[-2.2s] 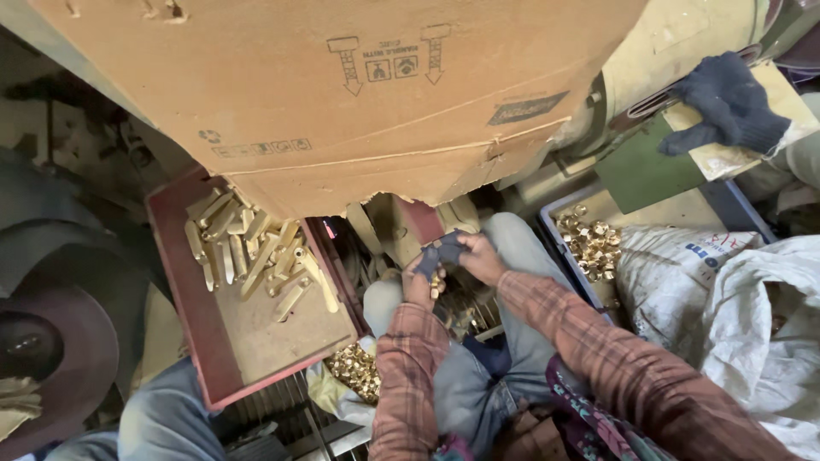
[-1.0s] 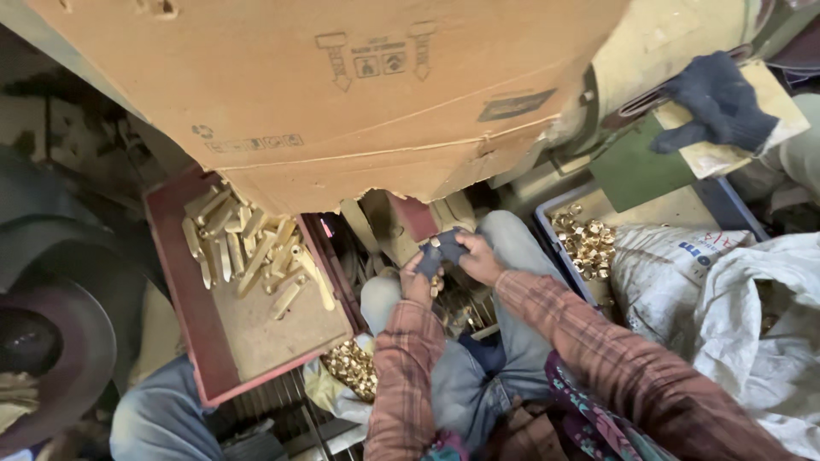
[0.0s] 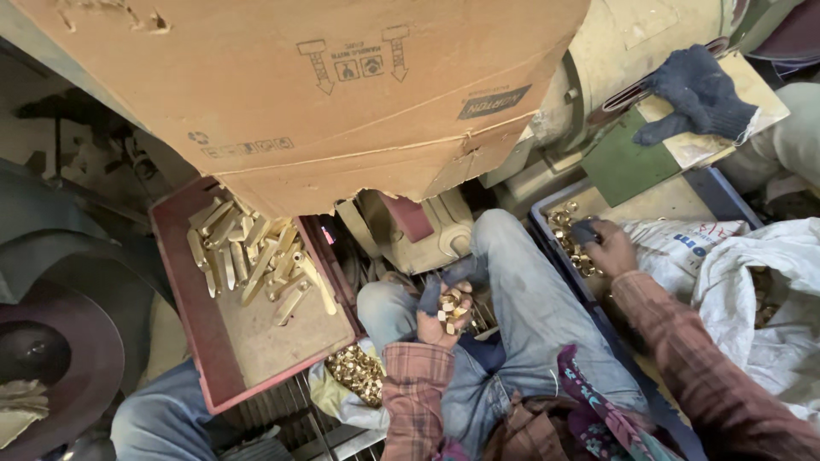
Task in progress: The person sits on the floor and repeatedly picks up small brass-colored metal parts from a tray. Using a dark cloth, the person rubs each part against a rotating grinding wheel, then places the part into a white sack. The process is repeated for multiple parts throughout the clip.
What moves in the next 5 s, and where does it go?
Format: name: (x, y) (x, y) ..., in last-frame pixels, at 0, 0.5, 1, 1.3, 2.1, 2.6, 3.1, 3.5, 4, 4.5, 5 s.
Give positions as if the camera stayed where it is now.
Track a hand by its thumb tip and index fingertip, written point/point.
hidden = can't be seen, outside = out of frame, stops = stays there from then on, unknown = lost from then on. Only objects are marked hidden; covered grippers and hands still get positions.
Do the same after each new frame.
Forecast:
small brass hex nut: hidden (462, 308) (434, 257) (429, 244) (428, 245) (427, 242) (427, 241) (429, 247) (428, 242) (433, 251) (427, 242)
handful of brass nuts: (454, 307) (461, 322) (432, 301) (428, 284) (427, 288) (430, 283) (430, 282) (429, 288) (431, 278) (429, 289) (430, 280)
left hand: (455, 291)/(464, 287) (456, 288)/(467, 283) (434, 270)/(434, 258) (427, 260)/(429, 249) (423, 264)/(426, 250) (425, 263)/(428, 249) (424, 259)/(428, 248) (426, 263)/(429, 253) (427, 253)/(431, 246) (423, 261)/(430, 254) (424, 264)/(428, 248)
right hand: (590, 247)/(591, 227) (478, 316)/(475, 302) (464, 266)/(447, 258) (455, 260)/(436, 249) (449, 259)/(436, 250) (452, 257)/(438, 249) (449, 256)/(437, 247) (452, 261)/(440, 252) (449, 254)/(436, 246) (453, 264)/(439, 253) (449, 255)/(436, 246)

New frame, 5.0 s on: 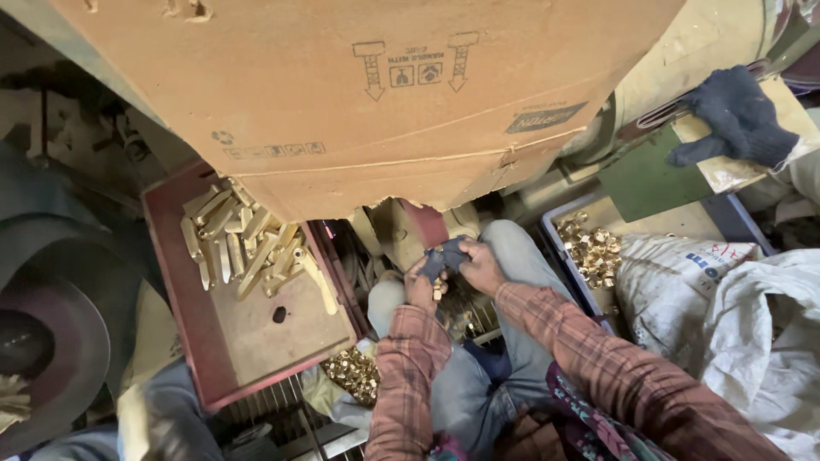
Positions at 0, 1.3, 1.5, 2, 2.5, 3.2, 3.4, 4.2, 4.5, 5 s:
handful of brass nuts: (438, 287) (439, 284) (437, 296) (440, 287) (439, 292) (440, 286) (441, 284) (467, 356) (483, 346) (460, 327)
left hand: (432, 270)/(437, 253) (436, 256)/(441, 250) (439, 263)/(442, 258) (433, 273)/(438, 254) (436, 264)/(441, 256) (437, 261)/(442, 252) (433, 257)/(437, 249) (435, 332)/(458, 303) (444, 343)/(469, 298) (440, 310)/(456, 290)
right hand: (462, 264)/(449, 254) (462, 263)/(445, 253) (468, 267)/(452, 255) (465, 265)/(450, 254) (464, 265)/(450, 254) (465, 263)/(449, 252) (462, 261)/(446, 250) (613, 258)/(614, 250) (578, 303)/(569, 285) (497, 357)/(487, 342)

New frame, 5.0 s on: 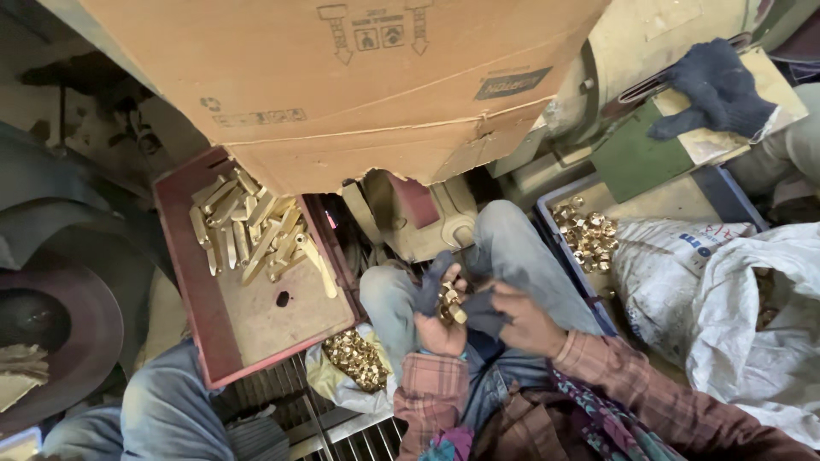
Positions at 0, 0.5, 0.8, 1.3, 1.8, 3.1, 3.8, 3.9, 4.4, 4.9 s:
small brass hex nut: (457, 314) (441, 258) (433, 236) (431, 229) (431, 228) (436, 233) (432, 228) stops
handful of brass nuts: (447, 300) (440, 295) (438, 280) (435, 260) (435, 260) hidden (435, 259) (434, 258) hidden hidden
left hand: (428, 283)/(444, 265) (437, 273)/(440, 262) (433, 254)/(434, 236) (428, 258)/(432, 235) (426, 251)/(428, 234) (429, 252)/(432, 238) (428, 245)/(433, 235) (427, 249)/(432, 235) (427, 258)/(433, 238) (428, 247)/(433, 233)
right hand: (478, 323)/(469, 309) (458, 270)/(447, 257) (462, 248)/(446, 239) (453, 242)/(437, 232) (453, 242)/(439, 233) (449, 243)/(440, 237) (451, 239)/(437, 230) (452, 240)/(437, 230) (457, 245)/(444, 234) (453, 240)/(436, 229)

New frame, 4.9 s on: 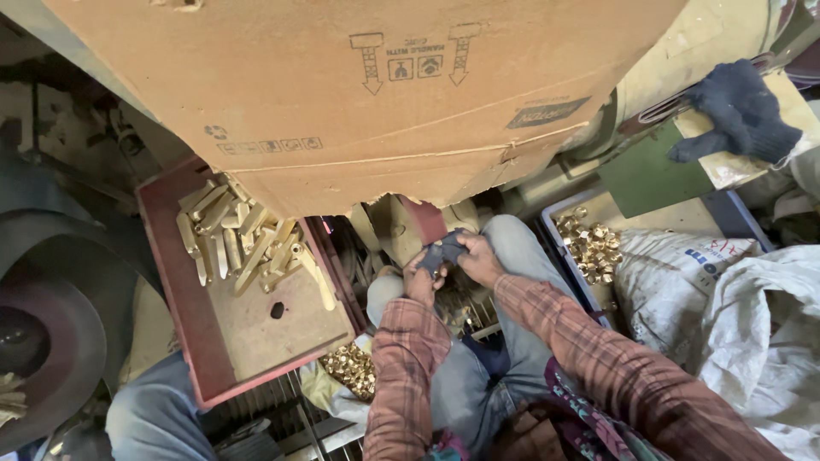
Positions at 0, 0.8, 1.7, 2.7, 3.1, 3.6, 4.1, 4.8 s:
small brass hex nut: (438, 242) (438, 244) (442, 246) (527, 236) hidden hidden hidden hidden
small brass hex nut: hidden hidden hidden hidden hidden (470, 308) (470, 292) (438, 246)
handful of brass nuts: hidden hidden hidden (450, 314) (464, 324) (471, 326) (463, 316) hidden
left hand: (432, 262)/(437, 248) (430, 272)/(431, 248) (433, 269)/(439, 252) (445, 294)/(453, 284) (444, 309)/(465, 294) (439, 306)/(466, 272) (445, 292)/(458, 284) (434, 270)/(441, 253)
right hand: (460, 257)/(443, 246) (463, 260)/(446, 249) (466, 262)/(453, 249) (538, 256)/(536, 245) (612, 255)/(617, 247) (501, 338)/(489, 319) (492, 304)/(479, 290) (457, 259)/(448, 252)

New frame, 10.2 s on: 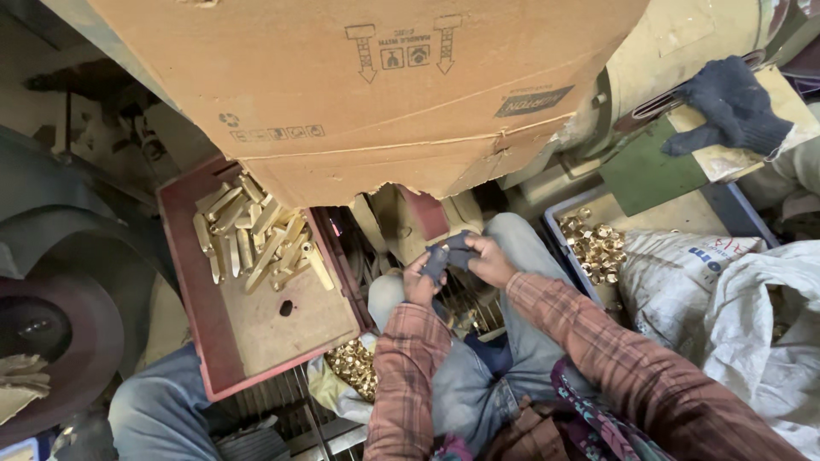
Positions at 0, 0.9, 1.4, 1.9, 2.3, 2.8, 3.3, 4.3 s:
small brass hex nut: hidden hidden hidden hidden (454, 315) (444, 253) (441, 246) (441, 244)
handful of brass nuts: hidden (439, 283) (465, 308) (458, 313) (447, 295) hidden hidden hidden
left hand: (436, 264)/(440, 252) (437, 265)/(448, 252) (446, 297)/(463, 280) (424, 298)/(449, 280) (422, 283)/(451, 273) (444, 268)/(445, 256) (441, 260)/(443, 248) (438, 262)/(440, 251)
right hand: (469, 263)/(455, 252) (471, 257)/(460, 246) (613, 255)/(615, 244) (513, 325)/(501, 304) (475, 324)/(465, 313) (476, 266)/(455, 256) (467, 261)/(451, 251) (459, 260)/(447, 251)

